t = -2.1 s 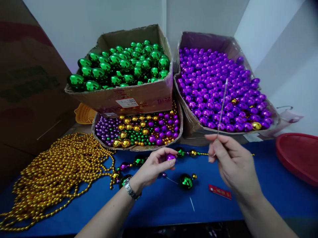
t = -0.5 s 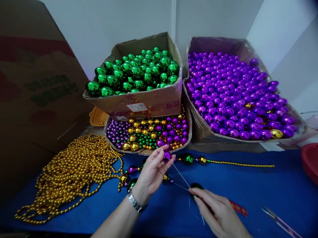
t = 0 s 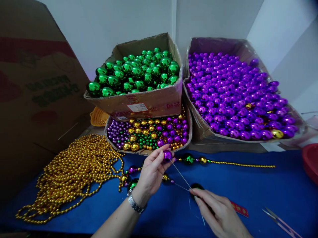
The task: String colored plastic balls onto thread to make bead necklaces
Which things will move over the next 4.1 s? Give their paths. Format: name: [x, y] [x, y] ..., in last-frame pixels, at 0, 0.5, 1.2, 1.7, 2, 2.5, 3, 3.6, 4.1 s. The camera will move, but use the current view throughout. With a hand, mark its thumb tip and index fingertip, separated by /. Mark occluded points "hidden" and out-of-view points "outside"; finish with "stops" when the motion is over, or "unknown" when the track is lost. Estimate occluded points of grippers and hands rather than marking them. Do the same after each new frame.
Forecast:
long threading needle: [181, 176] [182, 177] [184, 178] [184, 178] [180, 171] [180, 169] [178, 170] stops
medium purple bead: [167, 155] [167, 155] [171, 162] [171, 164] [186, 178] [186, 177] [184, 178] stops
small green bead: hidden hidden hidden hidden hidden hidden [164, 150] [164, 155] [177, 169]
left hand: [165, 152]/[169, 146] [165, 153]/[167, 146] [177, 167]/[174, 150] [174, 164]/[174, 156] [172, 162]/[174, 152] [150, 143]/[153, 144] [163, 150]/[167, 146] [165, 154]/[172, 152] [145, 148]/[142, 146]
right hand: [199, 200]/[188, 192] [200, 201]/[190, 192] [198, 197]/[188, 188] [197, 196]/[188, 186] [198, 193]/[190, 185] [197, 192]/[188, 185] [194, 193]/[185, 187] [197, 193]/[188, 186] [195, 192]/[187, 189]

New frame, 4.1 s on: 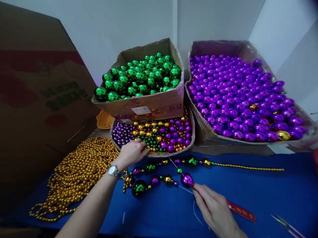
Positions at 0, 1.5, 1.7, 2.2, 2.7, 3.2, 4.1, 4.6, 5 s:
long threading needle: [181, 173] [178, 177] [179, 177] [179, 178] [181, 175] [176, 177] [178, 174] [195, 164] [206, 161]
medium purple bead: [187, 180] [185, 184] [184, 183] [184, 183] [185, 183] [182, 185] [185, 182] [203, 171] [220, 189]
small green bead: [179, 171] [176, 176] [176, 174] [176, 176] [181, 175] [176, 177] [178, 174] [195, 165] hidden
medium gold bead: hidden [162, 164] [167, 166] [167, 168] [176, 168] [170, 170] [171, 167] [188, 160] [217, 181]
small purple bead: hidden hidden hidden hidden hidden hidden [162, 156] [180, 154] hidden
left hand: [148, 149]/[145, 147] [166, 165]/[171, 159] [171, 167]/[172, 160] [171, 170]/[170, 162] [132, 145]/[133, 141] [137, 139]/[139, 135] [162, 156]/[163, 152] [180, 155]/[181, 151] [219, 176]/[217, 175]
right hand: [198, 194]/[190, 190] [199, 195]/[192, 188] [196, 194]/[189, 189] [194, 194]/[187, 189] [190, 191]/[186, 193] [190, 193]/[186, 197] [194, 192]/[189, 194] [212, 177]/[206, 173] [224, 194]/[216, 181]

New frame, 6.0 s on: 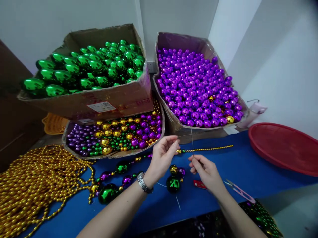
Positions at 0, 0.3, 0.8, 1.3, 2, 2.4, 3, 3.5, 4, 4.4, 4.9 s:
long threading needle: [192, 142] [197, 138] [236, 118] [208, 129] [215, 130] [209, 130] [216, 133] [174, 151] [165, 160] [160, 160] [175, 152]
multicolored bead necklace: [139, 171] [139, 171] [140, 170] [140, 171] [141, 172] [138, 176] [140, 174] [135, 181] stops
medium purple bead: [181, 173] [181, 173] hidden hidden [182, 180] [180, 180] [157, 189] stops
medium gold bead: [174, 170] [178, 169] [182, 168] [178, 174] [172, 182] stops
small purple bead: hidden hidden [185, 165] [182, 171] [179, 180] stops
left hand: [179, 144]/[179, 140] [185, 162]/[187, 159] [183, 173]/[186, 165] [196, 164]/[197, 157] [179, 192]/[180, 190] [179, 195]/[185, 183] [151, 198]/[154, 184] [135, 163]/[137, 155] [123, 143]/[125, 136] [114, 80]/[112, 77] [146, 81]/[141, 75]
right hand: [193, 160]/[188, 161] [196, 155]/[191, 155] [223, 141]/[219, 139] [205, 151]/[200, 149] [209, 148]/[204, 149] [211, 151]/[206, 150] [216, 150]/[212, 149] [182, 172]/[179, 166] [174, 175]/[171, 173] [169, 174]/[166, 175] [183, 170]/[180, 167]

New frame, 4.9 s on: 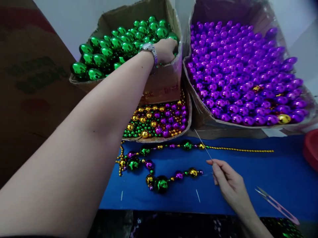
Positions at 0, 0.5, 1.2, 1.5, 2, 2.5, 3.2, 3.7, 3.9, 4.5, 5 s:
long threading needle: [203, 145] [210, 141] [178, 161] [181, 160] [185, 162] [185, 164] [179, 152] [176, 151] [175, 152] [176, 150] [174, 153]
large green ball: hidden [160, 22] [165, 138] [167, 139] [174, 149] [177, 155] [188, 163] [185, 162] [184, 163] [184, 159] [179, 159]
small gold bead: hidden hidden hidden hidden hidden hidden hidden hidden hidden [163, 135] [169, 147]
left hand: [179, 61]/[174, 54] [172, 43]/[163, 18] [162, 133]/[165, 133] [163, 135]/[166, 134] [179, 155]/[170, 141] [184, 162]/[174, 146] [156, 133]/[156, 136] [149, 135]/[151, 135] [152, 137]/[153, 135] [163, 133]/[167, 133] [171, 148]/[172, 144]
right hand: [213, 166]/[207, 162] [217, 165]/[210, 160] [196, 180]/[189, 174] [200, 182]/[192, 175] [198, 178]/[190, 173] [195, 177]/[189, 171] [199, 177]/[193, 176] [196, 176]/[193, 180] [194, 175]/[191, 179] [194, 172]/[190, 175] [191, 170]/[186, 166]

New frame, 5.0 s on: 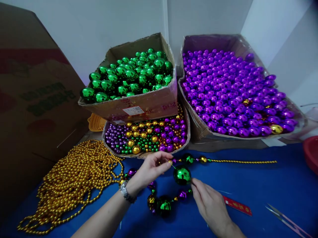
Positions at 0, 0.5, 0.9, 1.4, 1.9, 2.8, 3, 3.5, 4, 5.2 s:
long threading needle: [176, 169] [181, 169] [186, 170] [177, 166] [177, 169] [173, 169] [173, 169] [176, 167] [175, 169] hidden
large green ball: [182, 176] [184, 182] [187, 185] [189, 192] stops
medium purple bead: hidden hidden hidden [162, 150] [163, 155] [180, 176] [180, 177] [182, 176] [181, 177] hidden
left hand: [173, 164]/[173, 159] [177, 169]/[178, 171] [167, 150]/[165, 146] [161, 144]/[164, 144] [166, 153]/[169, 149] [143, 143]/[144, 144] [149, 144]/[151, 143] [161, 151]/[165, 149] [161, 151]/[163, 149] [197, 171]/[198, 174]
right hand: [195, 188]/[190, 183] [189, 182]/[183, 175] [191, 183]/[184, 182] [191, 184]/[184, 184] [191, 185]/[184, 184] [189, 185]/[183, 188] [189, 186]/[183, 190] [190, 186]/[185, 189] [190, 187]/[184, 190] [207, 160]/[203, 160]

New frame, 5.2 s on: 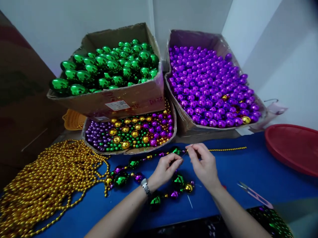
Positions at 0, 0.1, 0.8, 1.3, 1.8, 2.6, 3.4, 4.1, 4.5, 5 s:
multicolored bead necklace: [152, 177] [152, 177] [169, 170] [153, 176] [151, 180] [147, 184] stops
large green ball: [178, 181] [178, 181] [183, 173] [181, 177] [177, 182] [174, 184] [174, 185] [173, 187] stops
medium purple bead: hidden hidden [185, 159] [174, 164] hidden hidden hidden [159, 177] [162, 181] [160, 179]
small green bead: hidden hidden hidden [172, 161] hidden hidden hidden [157, 171] [158, 173] [158, 174]
left hand: [182, 161]/[183, 164] [185, 160]/[186, 164] [187, 151]/[186, 156] [174, 146]/[175, 150] [180, 163]/[180, 167] [173, 161]/[172, 167] [174, 159]/[174, 167] [166, 156]/[168, 161] [172, 166]/[175, 166] [168, 159]/[170, 162]
right hand: [191, 150]/[187, 150] [206, 144]/[202, 144] [255, 153]/[257, 151] [235, 141]/[235, 139] [178, 164]/[168, 158] [182, 153]/[183, 163] [164, 140]/[161, 139] [186, 166]/[186, 171] [179, 161]/[170, 158] [173, 171]/[171, 162]

